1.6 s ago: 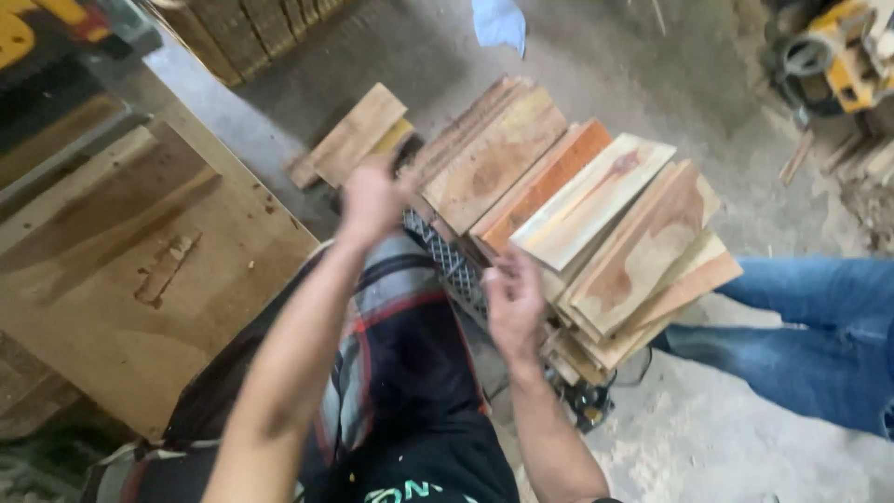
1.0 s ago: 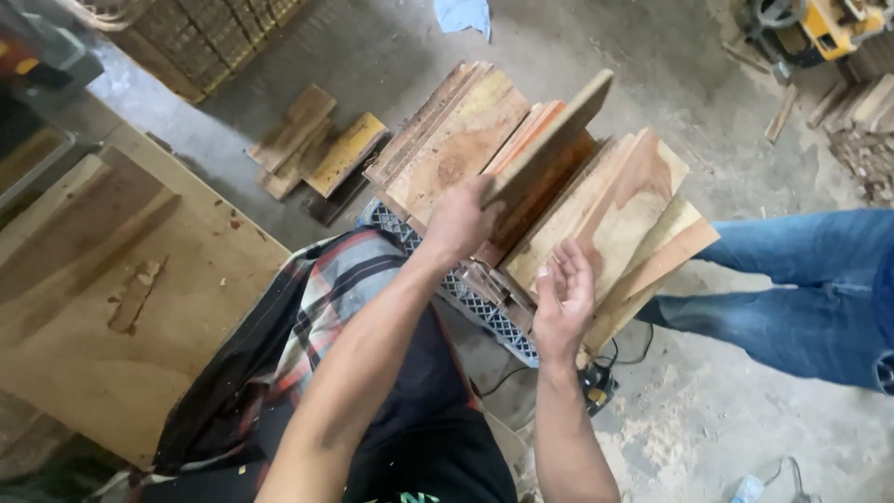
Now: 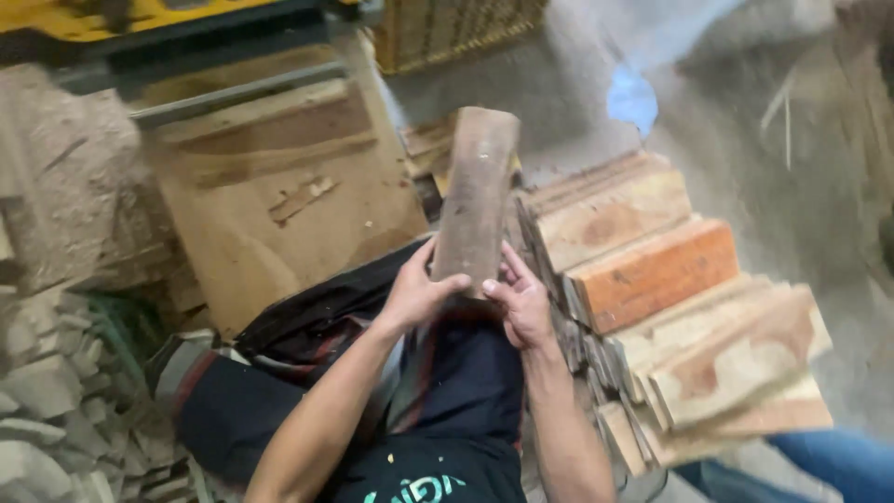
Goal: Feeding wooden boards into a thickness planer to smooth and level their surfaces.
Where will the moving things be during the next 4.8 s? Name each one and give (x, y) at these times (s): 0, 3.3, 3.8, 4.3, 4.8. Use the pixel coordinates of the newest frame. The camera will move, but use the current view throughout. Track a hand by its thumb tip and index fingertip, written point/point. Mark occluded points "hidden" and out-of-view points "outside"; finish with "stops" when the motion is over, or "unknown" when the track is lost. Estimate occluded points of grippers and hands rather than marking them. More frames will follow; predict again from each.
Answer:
wooden board, one face pale and one dark brown: (475, 200) (260, 117) (260, 117) (260, 117) (270, 128)
left hand: (473, 280)/(445, 231) (364, 95)/(315, 39) (361, 94)/(317, 37) (358, 100)/(321, 42) (294, 205)/(247, 189)

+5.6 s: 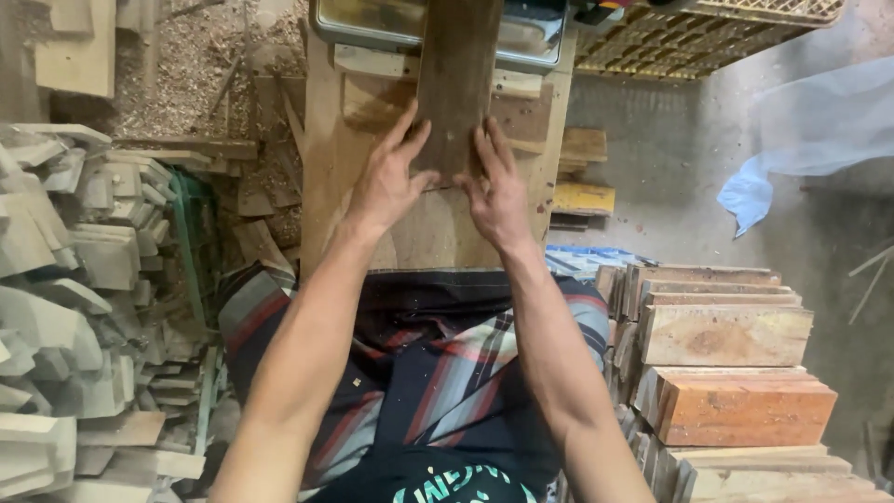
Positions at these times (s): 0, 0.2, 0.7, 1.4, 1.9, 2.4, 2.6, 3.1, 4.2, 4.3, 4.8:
wooden board, one face pale and one dark brown: (457, 78) (460, 62) (461, 37) (463, 16) (466, 4) outside hidden hidden hidden hidden hidden
light tan board with a brown knot: (726, 337) (726, 337) (726, 337) (726, 337) (726, 337) (726, 337) (726, 337) (726, 337) (726, 337) (729, 336) (766, 389)
left hand: (439, 176)/(435, 120) (443, 134)/(435, 73) (453, 86)/(404, 15) (441, 52)/(419, 20) (445, 25)/(416, 26) outside/(416, 6) outside (444, 22)/(416, 13) (670, 352)/(668, 302) (675, 355)/(672, 304) (697, 410)/(720, 404)
right hand: (458, 171)/(479, 124) (464, 134)/(485, 77) (464, 80)/(512, 42) (485, 59)/(505, 43) (486, 34)/(507, 45) (489, 8)/(522, 28) outside/(527, 19) (494, 26)/(508, 37) (620, 383)/(632, 372) (629, 387)/(638, 376) (635, 385)/(636, 375)

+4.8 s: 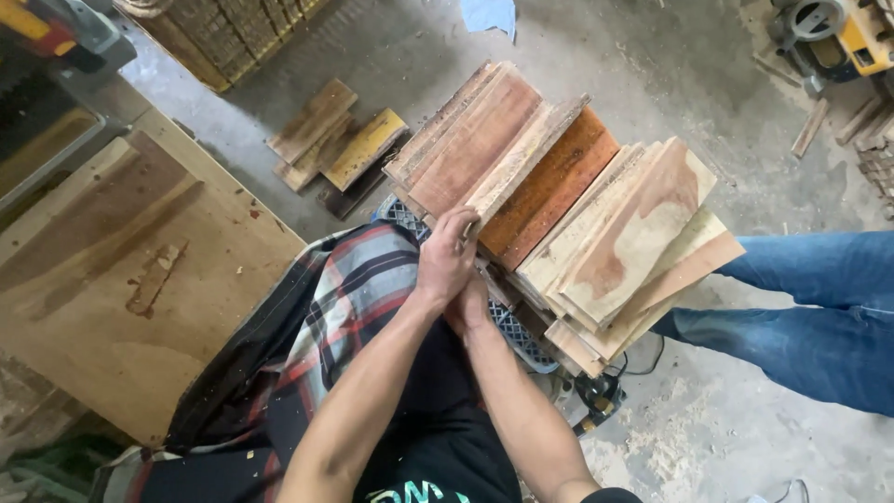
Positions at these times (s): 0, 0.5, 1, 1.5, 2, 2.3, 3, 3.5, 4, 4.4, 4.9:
light tan board with a brown knot: (524, 161) (456, 180) (308, 206) (107, 268) (58, 248) (34, 221) (9, 187) outside outside outside outside
left hand: (477, 233)/(479, 214) (410, 226)/(397, 207) (294, 294)/(278, 269) (182, 358)/(136, 352) (141, 338)/(64, 329) (115, 303)/(40, 294) (45, 227)/outside (1, 202)/outside outside outside outside
right hand: (443, 256)/(445, 246) (440, 252)/(441, 236) (329, 285)/(332, 260) (190, 335)/(177, 303) (163, 322)/(129, 281) (123, 290)/(87, 259) (37, 212)/(20, 166) outside/(12, 150) outside/(23, 138) outside/(40, 132) outside/(46, 108)

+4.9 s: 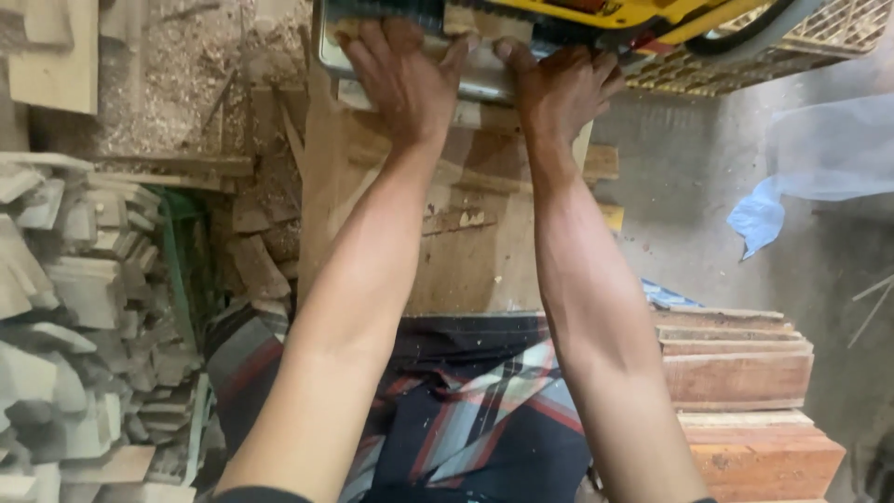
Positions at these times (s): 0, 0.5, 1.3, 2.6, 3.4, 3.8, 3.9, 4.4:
reddish-brown board with a pale edge: (736, 380) (736, 380) (736, 380) (753, 402) (713, 411) (556, 284) (498, 237) (459, 170)
left hand: (475, 36)/(414, 29) (477, 27)/(416, 27) (479, 174)/(433, 117) (678, 402)/(680, 366) (627, 424)/(632, 395) (504, 401)/(501, 336) (464, 343)/(454, 298) (438, 282)/(423, 234)
right hand: (500, 34)/(565, 59) (512, 28)/(552, 62) (536, 169)/(541, 120) (641, 409)/(642, 398) (610, 426)/(631, 408) (515, 358)/(539, 315) (489, 316)/(511, 275) (461, 254)/(491, 220)

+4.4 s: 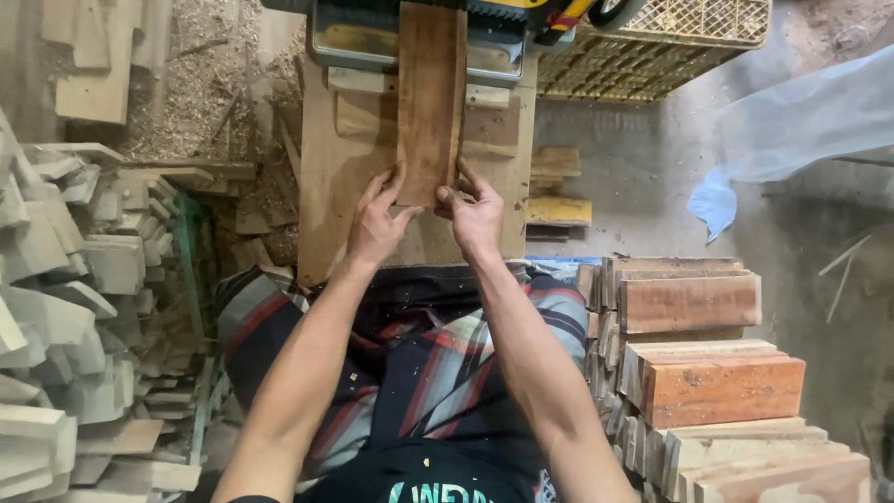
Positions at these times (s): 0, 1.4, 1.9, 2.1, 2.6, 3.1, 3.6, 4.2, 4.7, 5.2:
reddish-brown board with a pale edge: (430, 106) (458, 46) (458, 46) (458, 46) (458, 46) (432, 82) (432, 85) (429, 62) (429, 62) (436, 59)
black planer height handwheel: (615, 11) hidden (661, 5) (655, 5) (640, 4) (624, 4) (624, 4) (624, 4) outside outside
left hand: (422, 212)/(406, 164) (556, 122)/(515, 53) (554, 123)/(515, 55) (554, 125)/(515, 57) (530, 108)/(512, 63) (406, 196)/(399, 137) (410, 176)/(404, 128) (545, 63)/outside (552, 1)/outside unknown

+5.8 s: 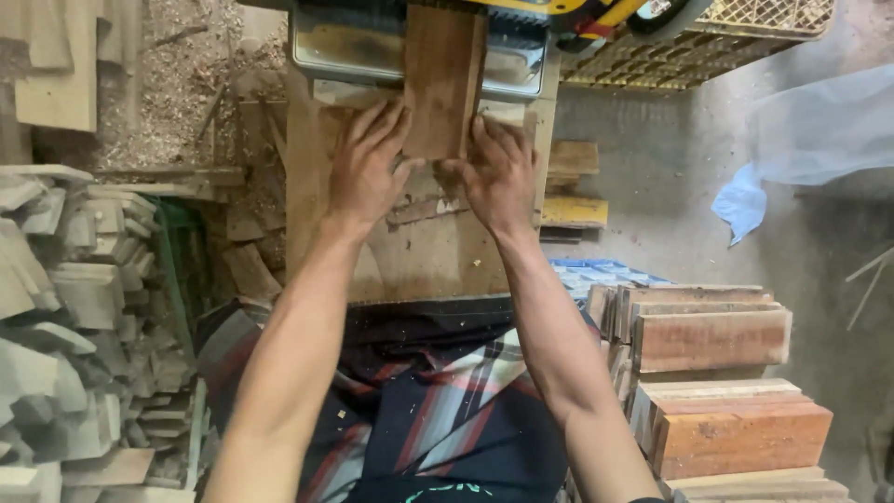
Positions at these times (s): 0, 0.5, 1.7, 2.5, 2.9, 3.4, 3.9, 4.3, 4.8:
reddish-brown board with a pale edge: (443, 84) (439, 61) (449, 16) hidden hidden hidden hidden hidden hidden
left hand: (421, 162)/(410, 110) (424, 116)/(372, 53) (423, 61)/(382, 43) (445, 149)/(412, 61) (442, 153)/(412, 58) (444, 151)/(414, 58) (485, 169)/(459, 106) (648, 356)/(669, 326) (679, 376)/(675, 336)
right hand: (446, 165)/(476, 122) (440, 117)/(499, 81) (457, 54)/(500, 74) (491, 136)/(492, 73) (494, 144)/(493, 72) (497, 142)/(496, 73) (522, 242)/(540, 207) (639, 391)/(659, 375) (664, 384)/(660, 371)

